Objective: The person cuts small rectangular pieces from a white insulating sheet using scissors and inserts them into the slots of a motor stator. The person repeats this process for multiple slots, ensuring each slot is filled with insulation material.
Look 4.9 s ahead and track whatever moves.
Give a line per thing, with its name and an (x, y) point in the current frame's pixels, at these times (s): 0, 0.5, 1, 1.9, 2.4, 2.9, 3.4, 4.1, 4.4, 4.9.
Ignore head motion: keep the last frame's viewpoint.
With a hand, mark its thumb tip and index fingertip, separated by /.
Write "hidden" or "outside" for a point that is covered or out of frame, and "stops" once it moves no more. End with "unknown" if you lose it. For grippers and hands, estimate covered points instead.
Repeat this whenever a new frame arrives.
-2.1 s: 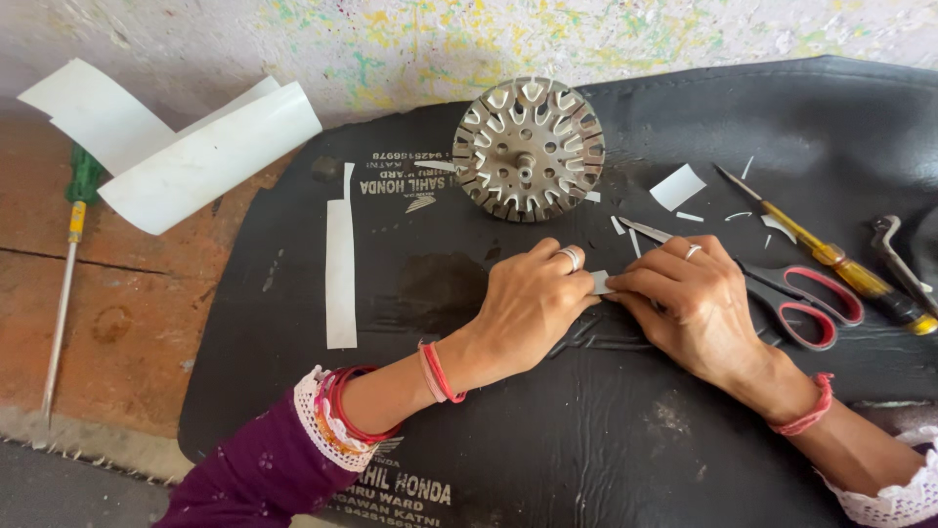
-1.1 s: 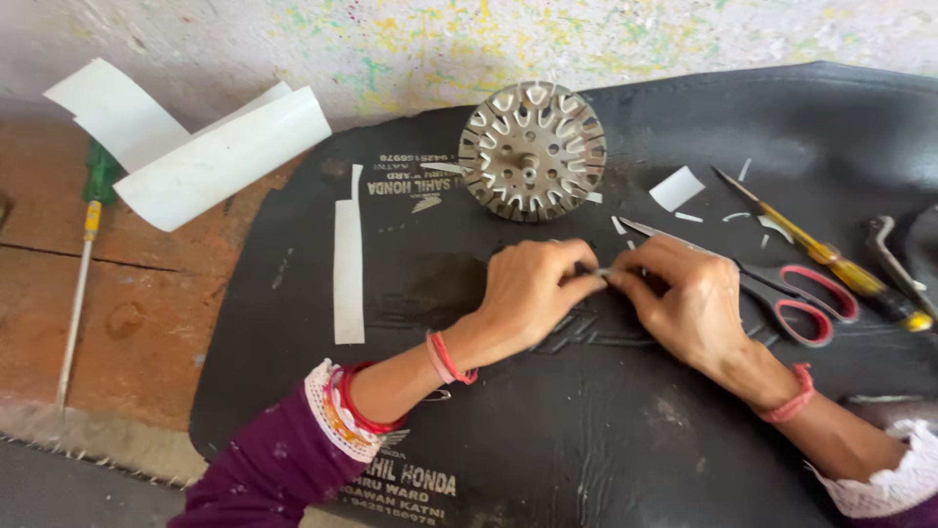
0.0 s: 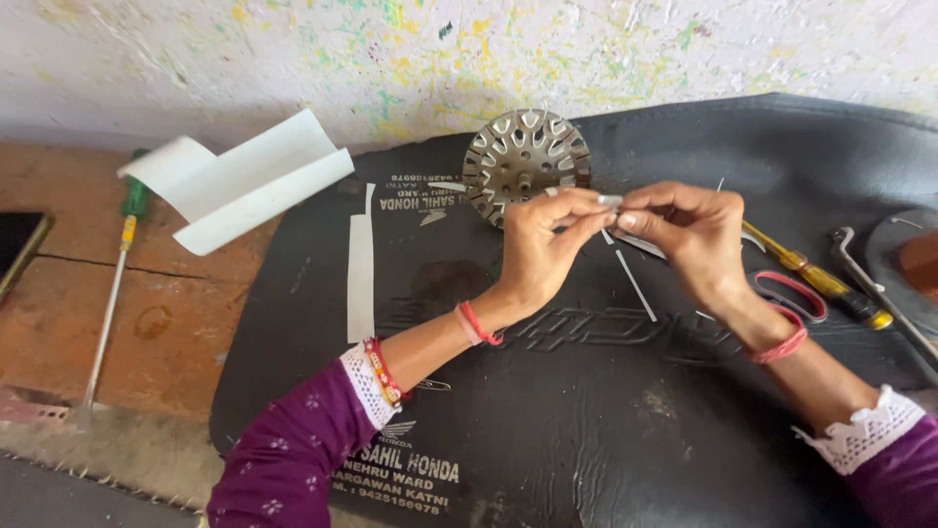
small white insulation paper piece: (608, 201) (606, 162) (601, 181) (596, 191) (607, 183) (613, 184) (615, 175) (587, 161) (556, 156) (565, 154)
round slotted metal motor stator: (526, 167) (526, 167) (526, 167) (526, 167) (526, 167) (532, 174) (542, 188) (517, 188) (513, 192) (516, 199)
left hand: (602, 217)/(605, 207) (601, 187)/(607, 170) (595, 192)/(596, 184) (582, 194)/(581, 192) (570, 160)/(569, 127) (557, 109)/(542, 138) (588, 173)/(596, 155) (555, 132)/(548, 150) (553, 132)/(559, 135) (560, 140)/(564, 145)
right hand: (622, 219)/(622, 204) (623, 176)/(623, 167) (618, 186)/(614, 181) (603, 213)/(599, 180) (616, 189)/(612, 180) (624, 186)/(621, 180) (625, 178)/(618, 173) (597, 165)/(592, 161) (570, 160)/(565, 155) (577, 152)/(575, 153)

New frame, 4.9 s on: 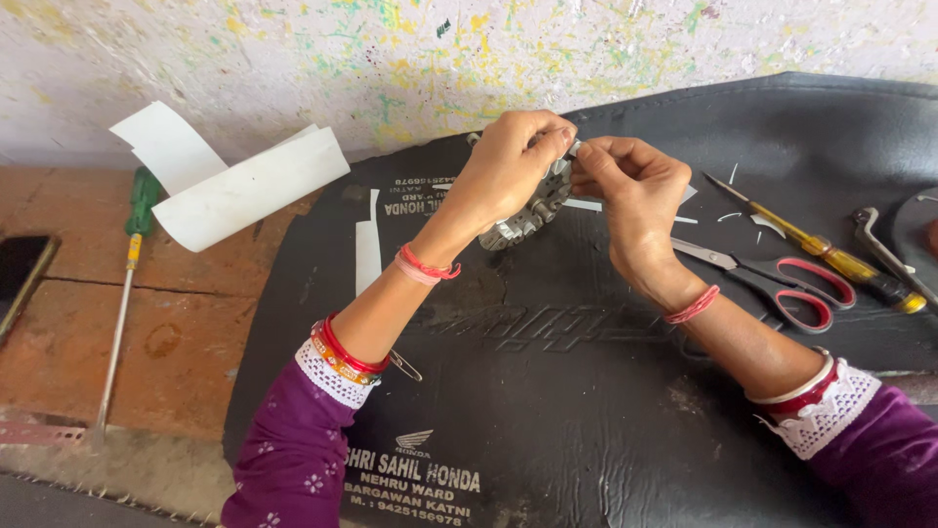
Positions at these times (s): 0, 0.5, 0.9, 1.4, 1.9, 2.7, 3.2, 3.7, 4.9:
small white insulation paper piece: (575, 150) (584, 150) (594, 176) (618, 222) (619, 223) (600, 171) (595, 151) (610, 162) (618, 165)
round slotted metal motor stator: (525, 199) (525, 195) (500, 178) (493, 170) stops
scissors with red and black handles: (744, 270) (744, 270) (744, 270) (748, 273) (750, 275) (683, 202) (646, 223) (651, 231) (665, 234)
left hand: (569, 136)/(573, 140) (555, 121)/(558, 126) (508, 84)/(507, 93) (609, 222)/(618, 196) (615, 225)/(612, 226) (597, 180)/(601, 159) (590, 155)/(590, 142) (603, 164)/(607, 153) (610, 156)/(621, 149)
right hand: (587, 148)/(585, 149) (580, 168)/(588, 147) (587, 201)/(600, 160) (641, 232)/(635, 173) (796, 324)/(791, 274) (681, 255)/(682, 249) (635, 286)/(653, 250) (629, 293)/(669, 269) (638, 287)/(681, 271)

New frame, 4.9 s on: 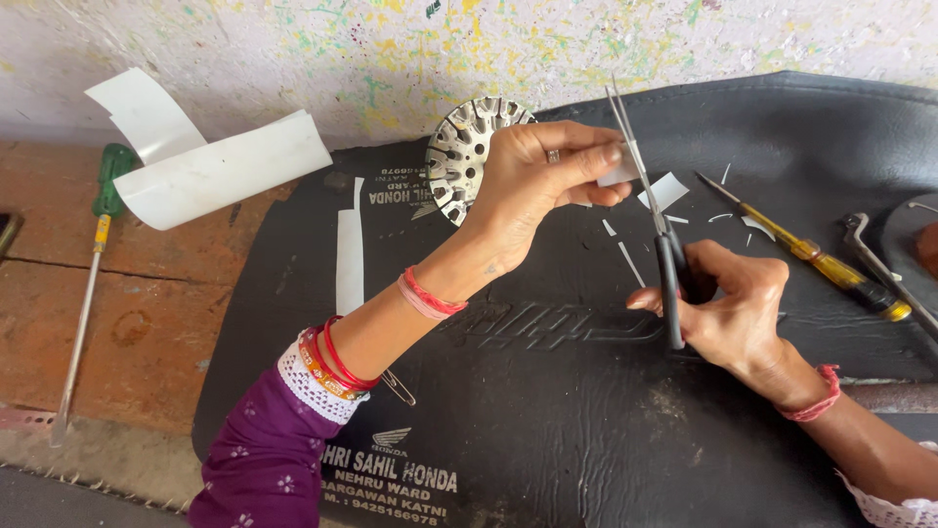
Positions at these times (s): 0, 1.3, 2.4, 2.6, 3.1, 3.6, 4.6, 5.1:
small white insulation paper piece: (619, 164) (637, 194) (640, 212) (621, 198) (613, 220) (616, 270) (611, 278) (614, 280)
scissors with red and black handles: (663, 238) (665, 249) (665, 246) (711, 195) (669, 237) (659, 225) stops
left hand: (611, 155)/(623, 148) (631, 176)/(650, 168) (636, 195)/(649, 191) (614, 186)/(627, 180) (602, 224)/(616, 183) (604, 259)/(630, 210) (601, 261)/(600, 259) (605, 264)/(604, 264)
right hand: (632, 292)/(676, 276) (623, 303)/(692, 294) (624, 295)/(678, 278) (657, 247)/(696, 237) (693, 260)/(705, 217) (628, 286)/(628, 247) (632, 274)/(631, 264) (638, 269)/(631, 265)

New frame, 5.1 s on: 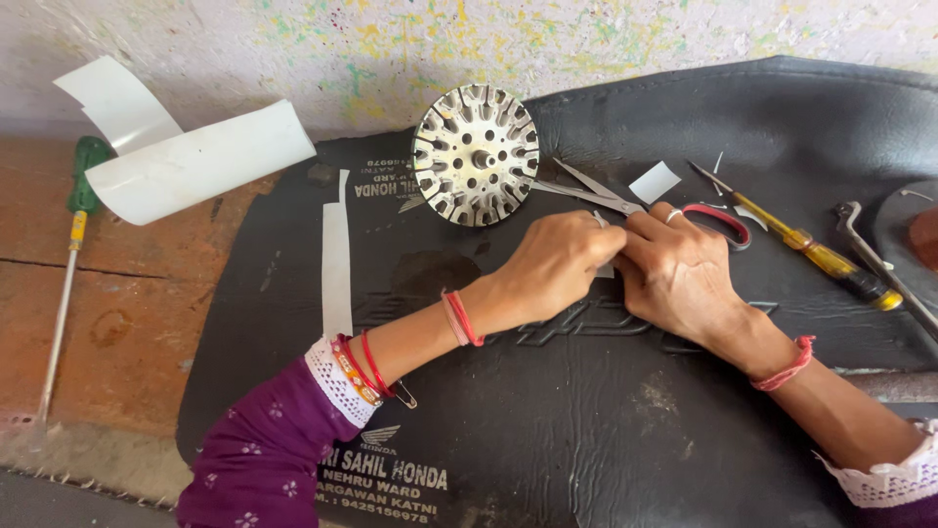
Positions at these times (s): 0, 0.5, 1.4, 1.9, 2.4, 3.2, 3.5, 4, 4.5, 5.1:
small white insulation paper piece: (605, 270) (600, 265) (606, 266) (602, 273) (617, 264) (602, 254) (597, 255) (608, 240) (609, 240) (616, 237)
left hand: (596, 253)/(595, 254) (590, 256)/(586, 249) (592, 262)/(588, 259) (594, 266)/(588, 261) (589, 266)/(588, 270) (589, 253)/(590, 247) (582, 251)/(583, 246) (594, 265)/(600, 239) (600, 249)/(601, 238) (606, 258)/(607, 237)
right hand: (629, 259)/(622, 254) (618, 264)/(621, 252) (628, 271)/(625, 262) (624, 277)/(624, 267) (628, 273)/(630, 264) (625, 266)/(616, 231) (612, 277)/(607, 240) (620, 262)/(623, 234) (623, 253)/(618, 238) (631, 247)/(630, 235)

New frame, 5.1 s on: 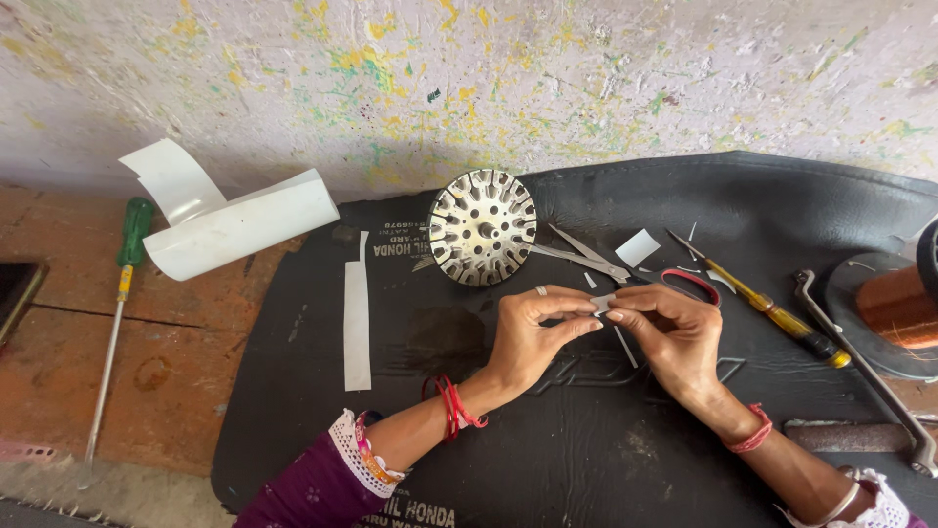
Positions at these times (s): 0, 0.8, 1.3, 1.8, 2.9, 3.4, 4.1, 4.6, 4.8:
small white insulation paper piece: (602, 304) (598, 309) (600, 311) (601, 312) (603, 310) (602, 304) (514, 195) (526, 197) (528, 198)
round slotted metal motor stator: (482, 227) (482, 227) (482, 227) (482, 227) (482, 227) (479, 229) (490, 243) stops
left hand: (594, 322)/(595, 305) (587, 309)/(589, 304) (587, 314)/(587, 308) (591, 319)/(588, 312) (592, 317)/(583, 288) (476, 128)/(492, 165) (497, 168)/(507, 186) (514, 181)/(516, 199) (518, 183)/(519, 199)
right hand: (615, 312)/(615, 302) (610, 319)/(606, 305) (610, 317)/(607, 307) (609, 320)/(610, 311) (611, 318)/(608, 307) (612, 309)/(611, 301) (527, 200)/(524, 200) (537, 201)/(534, 205) (538, 201)/(536, 204)

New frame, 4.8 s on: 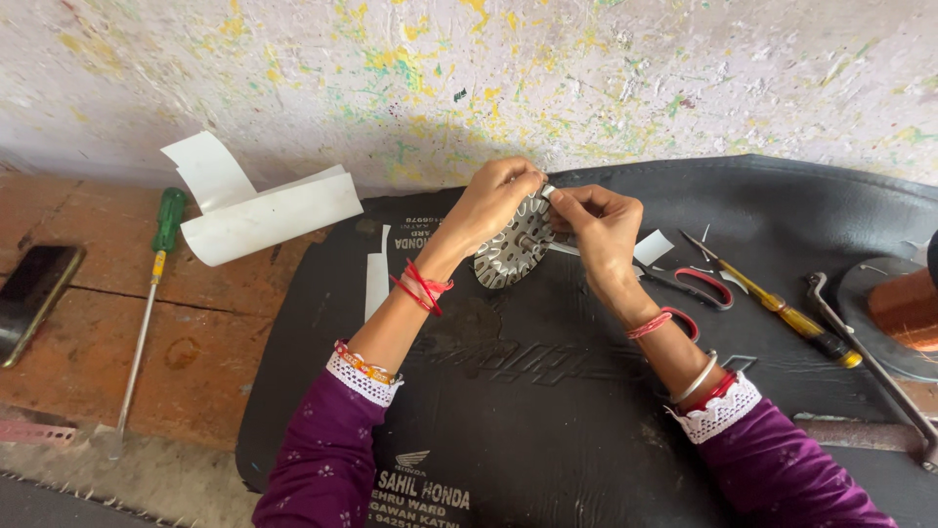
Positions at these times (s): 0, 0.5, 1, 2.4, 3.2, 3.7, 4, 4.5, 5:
small white insulation paper piece: (547, 191) (549, 189) (550, 192) (565, 226) (592, 214) (593, 211) (597, 192) (610, 195) (619, 208)
round slotted metal motor stator: (513, 238) (515, 237) (516, 240) (495, 217) stops
scissors with red and black handles: (649, 274) (649, 274) (649, 274) (649, 274) (651, 277) (655, 275) (692, 212) (641, 258) (643, 262)
left hand: (537, 176)/(538, 192) (539, 178)/(541, 192) (542, 180)/(545, 192) (559, 230)/(567, 183) (588, 215)/(601, 215) (590, 210)/(598, 208) (588, 191)/(594, 188) (598, 197)/(606, 195) (609, 209)/(617, 205)
right hand: (557, 193)/(554, 197) (561, 193)/(557, 198) (559, 195)/(558, 198) (570, 244)/(558, 209) (672, 311)/(682, 281) (682, 313)/(692, 298) (671, 268)/(667, 259) (619, 315)/(652, 286) (617, 322)/(646, 292)

